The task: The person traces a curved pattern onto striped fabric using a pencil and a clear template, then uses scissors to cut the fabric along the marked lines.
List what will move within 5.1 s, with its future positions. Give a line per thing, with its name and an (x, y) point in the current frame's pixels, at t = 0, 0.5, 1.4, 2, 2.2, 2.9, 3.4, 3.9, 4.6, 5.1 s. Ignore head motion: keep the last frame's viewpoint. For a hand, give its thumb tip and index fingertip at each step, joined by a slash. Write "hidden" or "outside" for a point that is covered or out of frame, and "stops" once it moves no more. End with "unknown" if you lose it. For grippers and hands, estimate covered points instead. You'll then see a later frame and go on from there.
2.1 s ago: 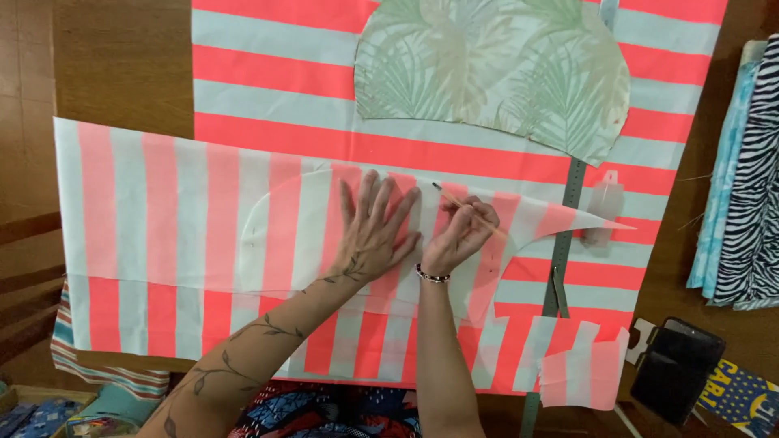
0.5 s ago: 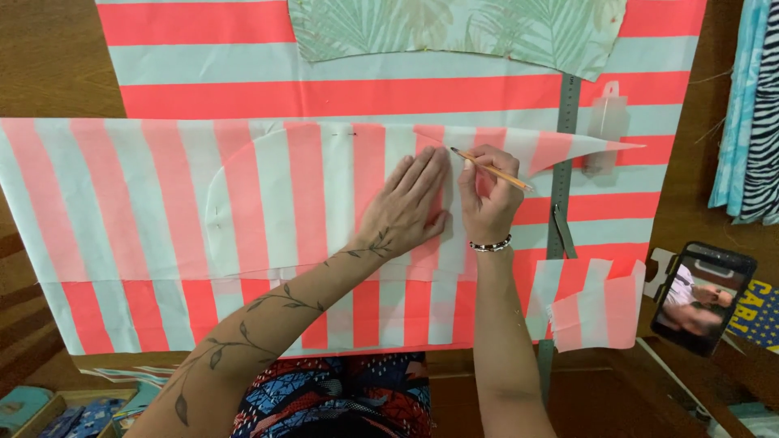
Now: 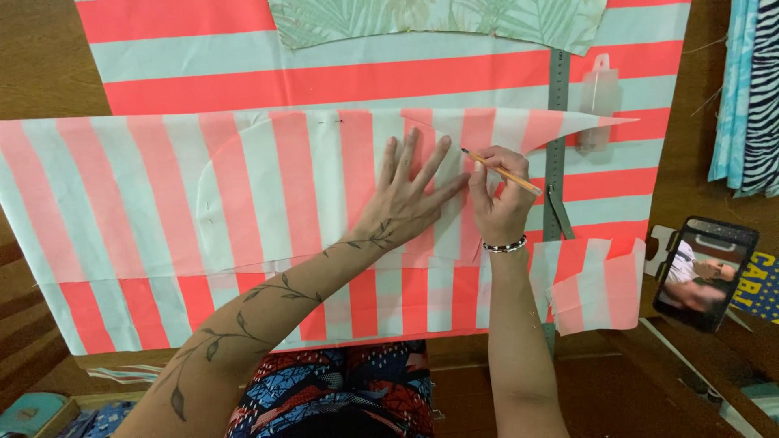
orange pencil: (502, 172) (513, 198) (516, 230) (517, 247) (517, 251) (536, 240) (524, 239) (517, 234) (549, 260) (517, 254)
left hand: (435, 195)/(471, 171) (443, 201)/(468, 178) (467, 232)/(483, 202) (463, 243)/(487, 213) (463, 241)/(487, 216) (465, 241)/(485, 217) (464, 241)/(485, 216) (461, 240)/(481, 216) (463, 239)/(487, 216) (467, 242)/(493, 223)
right hand: (481, 161)/(489, 164) (495, 183)/(500, 187) (500, 216)/(504, 219) (501, 232)/(505, 237) (500, 235)/(504, 240) (491, 248)/(509, 248) (483, 239)/(500, 255) (481, 236)/(496, 249) (542, 259)/(531, 246) (507, 239)/(509, 240)

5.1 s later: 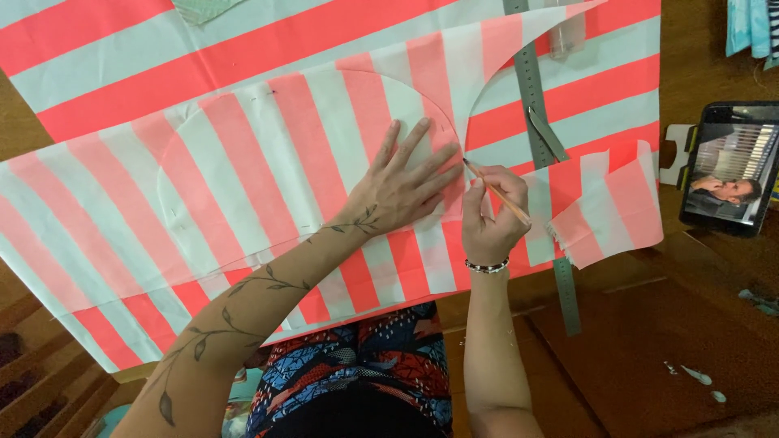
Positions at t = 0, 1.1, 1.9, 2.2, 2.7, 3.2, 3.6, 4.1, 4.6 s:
orange pencil: (497, 192) (487, 235) (482, 244) (473, 243) (449, 241) (440, 241) (419, 241) (385, 246) (360, 249)
left hand: (445, 191)/(467, 164) (455, 198)/(453, 177) (457, 199)/(451, 174) (455, 203)/(450, 172) (453, 198)/(445, 178) (408, 200)/(405, 191) (402, 202)/(403, 195) (387, 204)/(395, 196) (382, 209)/(362, 177)
right hand: (483, 177)/(485, 178) (476, 223)/(475, 222) (472, 232)/(471, 232) (463, 230)/(462, 232) (436, 229)/(434, 230) (433, 228)/(430, 228) (410, 230)/(403, 230) (376, 237)/(370, 237) (353, 237)/(345, 239)

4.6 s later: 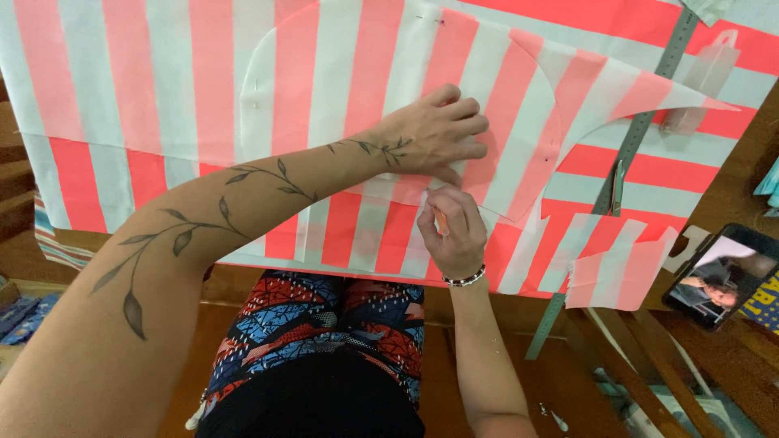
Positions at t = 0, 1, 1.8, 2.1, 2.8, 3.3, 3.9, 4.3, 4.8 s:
orange pencil: (438, 215) (388, 204) (348, 198) (323, 203) (507, 152) (583, 57) (548, 49) (511, 40) (487, 26)
left hand: (457, 187)/(469, 149) (392, 162)/(419, 148) (388, 159)/(412, 61) (388, 163)/(414, 58) (406, 163)/(412, 59) (483, 113)/(492, 54) (493, 107)/(499, 44) (490, 110)/(482, 39) (479, 106)/(471, 40)
right hand: (435, 201)/(430, 200) (381, 193)/(377, 190) (342, 185)/(337, 186) (325, 181)/(307, 183) (485, 139)/(496, 140) (556, 36)/(571, 33) (531, 39)/(533, 33) (494, 24)/(496, 19) (469, 14)/(468, 7)

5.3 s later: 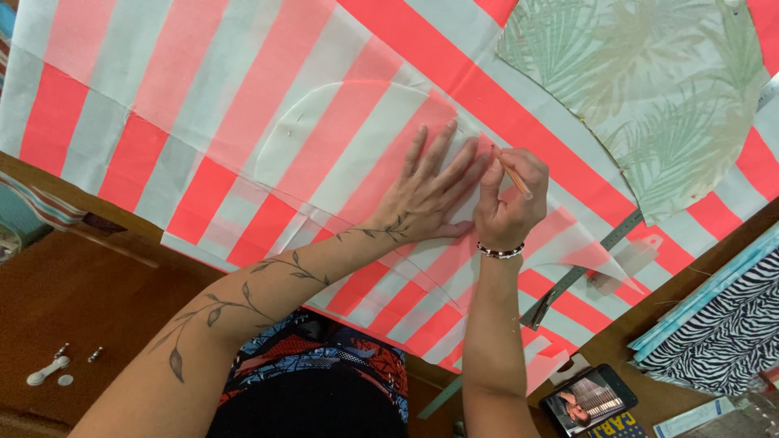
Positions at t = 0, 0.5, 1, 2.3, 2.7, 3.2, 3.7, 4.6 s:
orange pencil: (511, 172) (493, 158) (482, 148) (511, 142) (486, 139) (456, 126) (430, 117) (362, 108)
left hand: (469, 219)/(491, 155) (465, 220)/(476, 161) (466, 214)/(469, 149) (452, 202)/(463, 132) (448, 199)/(463, 130) (444, 205)/(449, 126) (433, 196)/(424, 131) (419, 201)/(419, 133)
right hand: (498, 161)/(503, 155) (478, 144)/(482, 139) (467, 134)/(472, 131) (488, 130)/(499, 128) (468, 126)/(474, 121) (442, 114)/(444, 109) (411, 105)/(415, 100) (345, 99)/(345, 96)

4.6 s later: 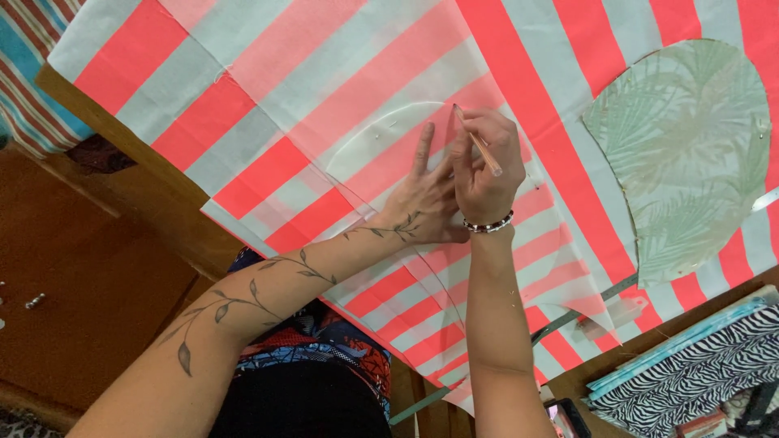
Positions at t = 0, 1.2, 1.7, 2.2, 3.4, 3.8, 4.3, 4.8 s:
orange pencil: (478, 140) (421, 138) (410, 144) (394, 155) (352, 203) (347, 205) (445, 205) (423, 266)
left hand: (477, 229)/(497, 168) (438, 234)/(440, 177) (433, 225)/(440, 168) (433, 223)/(438, 168) (393, 156)/(383, 136) (398, 159)/(390, 128) (424, 211)/(446, 170) (378, 172)/(403, 186)
right hand: (464, 127)/(466, 124) (403, 131)/(404, 124) (396, 134)/(396, 129) (381, 144)/(379, 141) (323, 190)/(316, 186) (332, 194)/(327, 189) (425, 191)/(438, 190) (410, 251)/(413, 252)

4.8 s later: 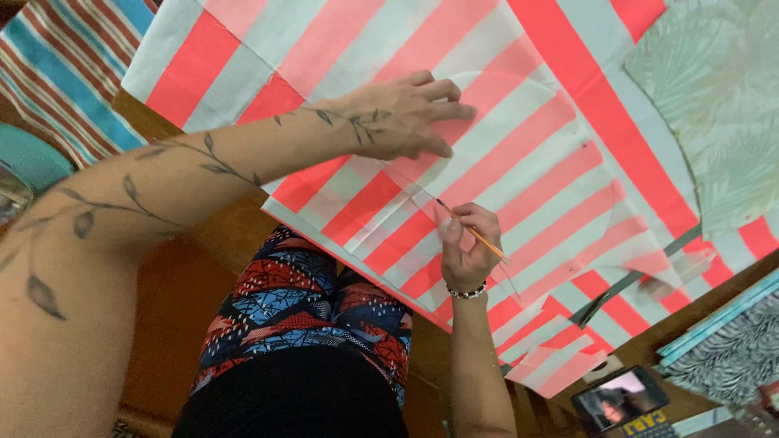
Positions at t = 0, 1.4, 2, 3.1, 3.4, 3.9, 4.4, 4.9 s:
orange pencil: (472, 231) (401, 198) (485, 216) (537, 298) (576, 348) (599, 359) (616, 367) (646, 374)
curved pink-and-white striped pattern piece: (511, 185) (511, 185) (511, 185) (518, 193) (609, 256) (611, 316) (665, 272) (691, 318)
left hand: (416, 148)/(442, 158) (403, 154)/(432, 159) (401, 156)/(436, 160) (446, 135)/(432, 88) (563, 249)/(564, 233) (506, 332)/(567, 301) (591, 256)/(608, 249) (633, 285)/(644, 283)
right hand: (458, 219)/(460, 219) (387, 185)/(389, 181) (470, 201)/(476, 204) (531, 289)/(525, 281) (601, 348)/(583, 329) (615, 348)/(644, 331) (594, 362)/(606, 353) (642, 357)/(638, 358)

